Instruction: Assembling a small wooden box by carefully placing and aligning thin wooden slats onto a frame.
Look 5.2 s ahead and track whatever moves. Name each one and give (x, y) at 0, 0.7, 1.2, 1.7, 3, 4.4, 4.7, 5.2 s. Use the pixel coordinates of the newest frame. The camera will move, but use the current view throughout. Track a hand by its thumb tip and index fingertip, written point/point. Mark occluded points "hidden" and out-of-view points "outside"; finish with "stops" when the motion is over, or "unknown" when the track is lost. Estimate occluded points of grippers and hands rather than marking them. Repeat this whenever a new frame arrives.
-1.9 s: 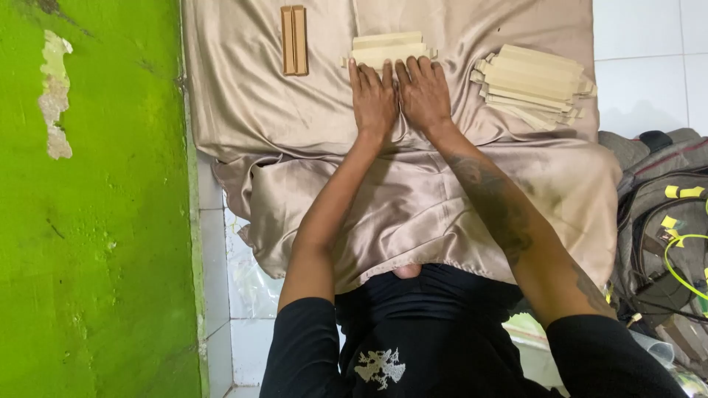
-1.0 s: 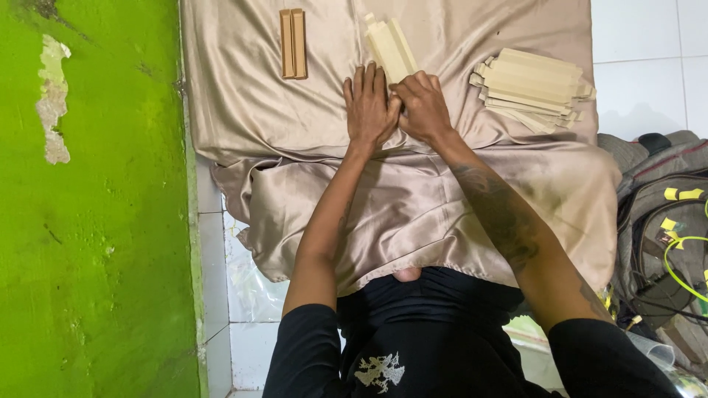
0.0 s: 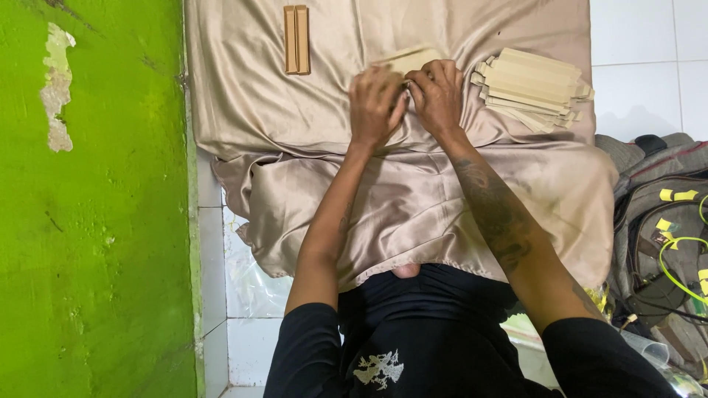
beige cardboard box blank: (407, 66) (405, 72) (402, 67) (398, 62) (392, 58) (400, 71) stops
left hand: (404, 95)/(399, 72) (392, 89)/(391, 83) (396, 89)/(383, 79) (387, 79)/(386, 73) (399, 86)/(380, 56) (390, 86)/(388, 79) (394, 96)/(391, 74) (390, 95)/(375, 78)
right hand: (407, 82)/(407, 77) (403, 94)/(405, 81) (421, 85)/(426, 73) (415, 70)/(412, 69) (416, 81)/(414, 60) (420, 78)/(412, 74) (404, 98)/(401, 78) (415, 97)/(420, 79)

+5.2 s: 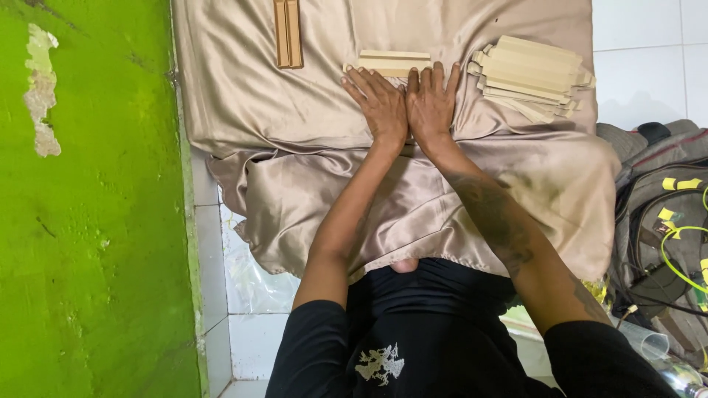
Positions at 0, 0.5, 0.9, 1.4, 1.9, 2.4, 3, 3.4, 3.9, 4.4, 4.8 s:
beige cardboard box blank: (395, 64) (393, 65) (396, 46) (394, 45) (396, 64) (390, 66) (392, 68) (400, 63) (402, 66) (401, 63) (399, 72)
left hand: (385, 87)/(370, 70) (372, 64)/(362, 52) (391, 77)/(382, 60) (375, 69)/(378, 49) (371, 68)/(370, 49) (375, 74)/(379, 63) (377, 76)/(378, 75) (384, 89)/(383, 66) (398, 87)/(380, 69) (396, 86)/(386, 70) (380, 73)/(380, 77)
right hand: (411, 88)/(416, 70) (414, 68)/(420, 56) (399, 75)/(402, 75) (409, 69)/(410, 32) (402, 81)/(397, 66) (400, 68)/(402, 65) (403, 66)/(405, 65) (387, 80)/(391, 77) (401, 86)/(427, 61) (408, 89)/(411, 64) (388, 84)/(398, 61)

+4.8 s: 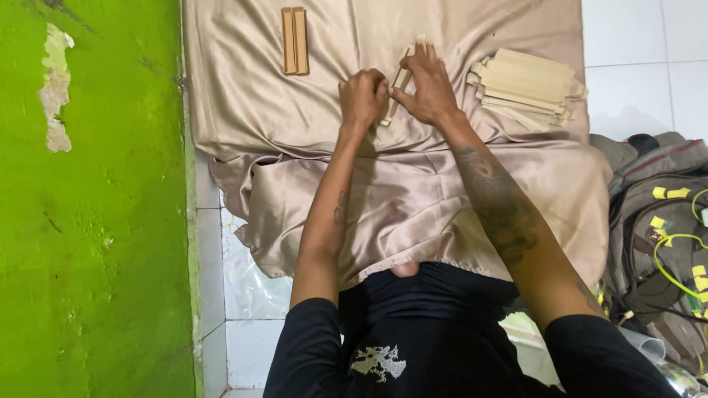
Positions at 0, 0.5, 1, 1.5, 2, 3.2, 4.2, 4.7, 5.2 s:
beige cardboard box blank: (402, 81) (401, 71) (402, 74) (405, 73) (410, 68) stops
left hand: (383, 82)/(382, 85) (400, 86)/(402, 76) (400, 102)/(403, 77) (409, 95)/(410, 70) (396, 97)/(393, 77) (398, 97)/(401, 79) (399, 100)/(396, 27) (400, 101)/(398, 46) (402, 103)/(400, 47)
right hand: (391, 92)/(400, 70) (411, 77)/(405, 72) (416, 81)/(411, 75) (427, 75)/(410, 66) (433, 73)/(420, 68) (412, 99)/(409, 69) (413, 100)/(417, 37) (415, 100)/(418, 52) (415, 99)/(409, 50)

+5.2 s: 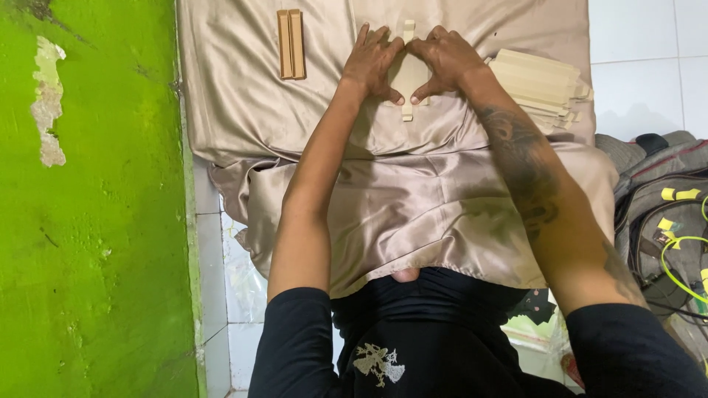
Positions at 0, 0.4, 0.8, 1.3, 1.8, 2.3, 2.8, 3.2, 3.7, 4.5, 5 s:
right hand: (414, 103)/(407, 54) (415, 111)/(408, 54) (412, 127)/(405, 56) (408, 100)/(406, 54) (407, 105)/(411, 104) (404, 95)/(416, 93) (418, 115)/(417, 110) (408, 128)/(414, 118) (409, 51)/(413, 30) (406, 57)/(405, 49) (405, 75)/(393, 40)

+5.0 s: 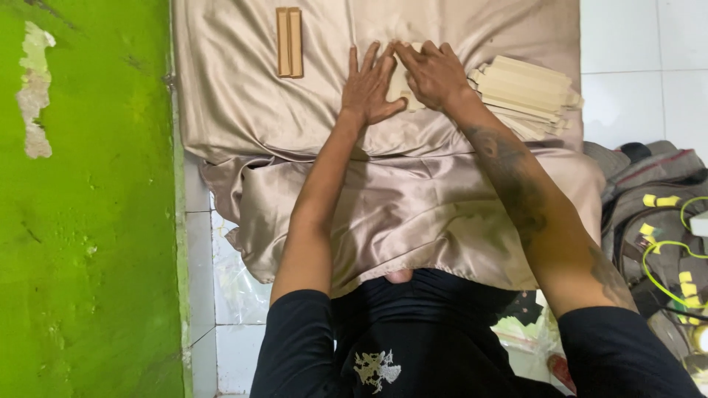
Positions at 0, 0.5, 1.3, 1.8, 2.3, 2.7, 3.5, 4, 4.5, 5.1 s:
left hand: (407, 103)/(395, 57) (387, 77)/(373, 50) (364, 79)/(364, 57) (376, 73)/(376, 68) (381, 76)/(374, 71) (373, 69)/(378, 66) (388, 82)/(364, 84) (398, 96)/(389, 88) (387, 75)/(387, 72) (392, 93)/(391, 83)
right hand: (405, 75)/(394, 40) (409, 103)/(407, 103) (419, 62)/(434, 75) (425, 71)/(415, 59) (421, 75)/(411, 67) (424, 80)/(408, 63) (434, 81)/(443, 69) (410, 90)/(410, 75) (425, 80)/(418, 73) (405, 92)/(398, 76)

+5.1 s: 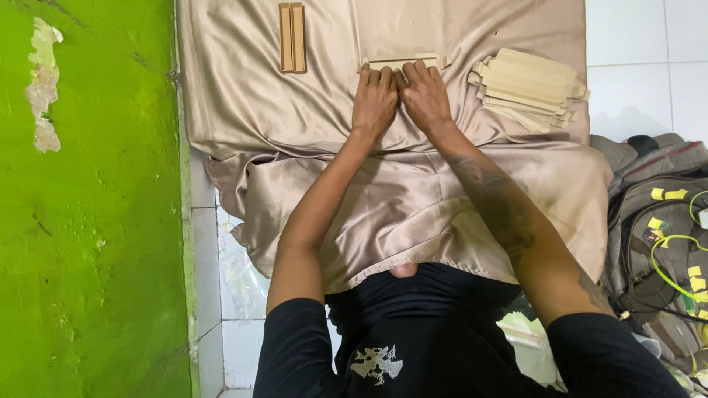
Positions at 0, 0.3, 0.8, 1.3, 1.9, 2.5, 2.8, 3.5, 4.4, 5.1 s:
beige cardboard box blank: (402, 64) (403, 66) (394, 67) (399, 75) (401, 75) stops
left hand: (393, 87)/(392, 78) (383, 92)/(379, 83) (391, 88)/(388, 71) (383, 90)/(383, 75) (392, 87)/(386, 73) (384, 86)/(388, 80) stops
right hand: (406, 86)/(399, 71) (432, 78)/(434, 72) (414, 79)/(412, 65) (427, 77)/(421, 73) (411, 89)/(419, 76) (423, 84)/(415, 82) (413, 89)/(415, 82) (418, 88)/(419, 78) (429, 85)/(420, 82) (418, 95)/(418, 85)

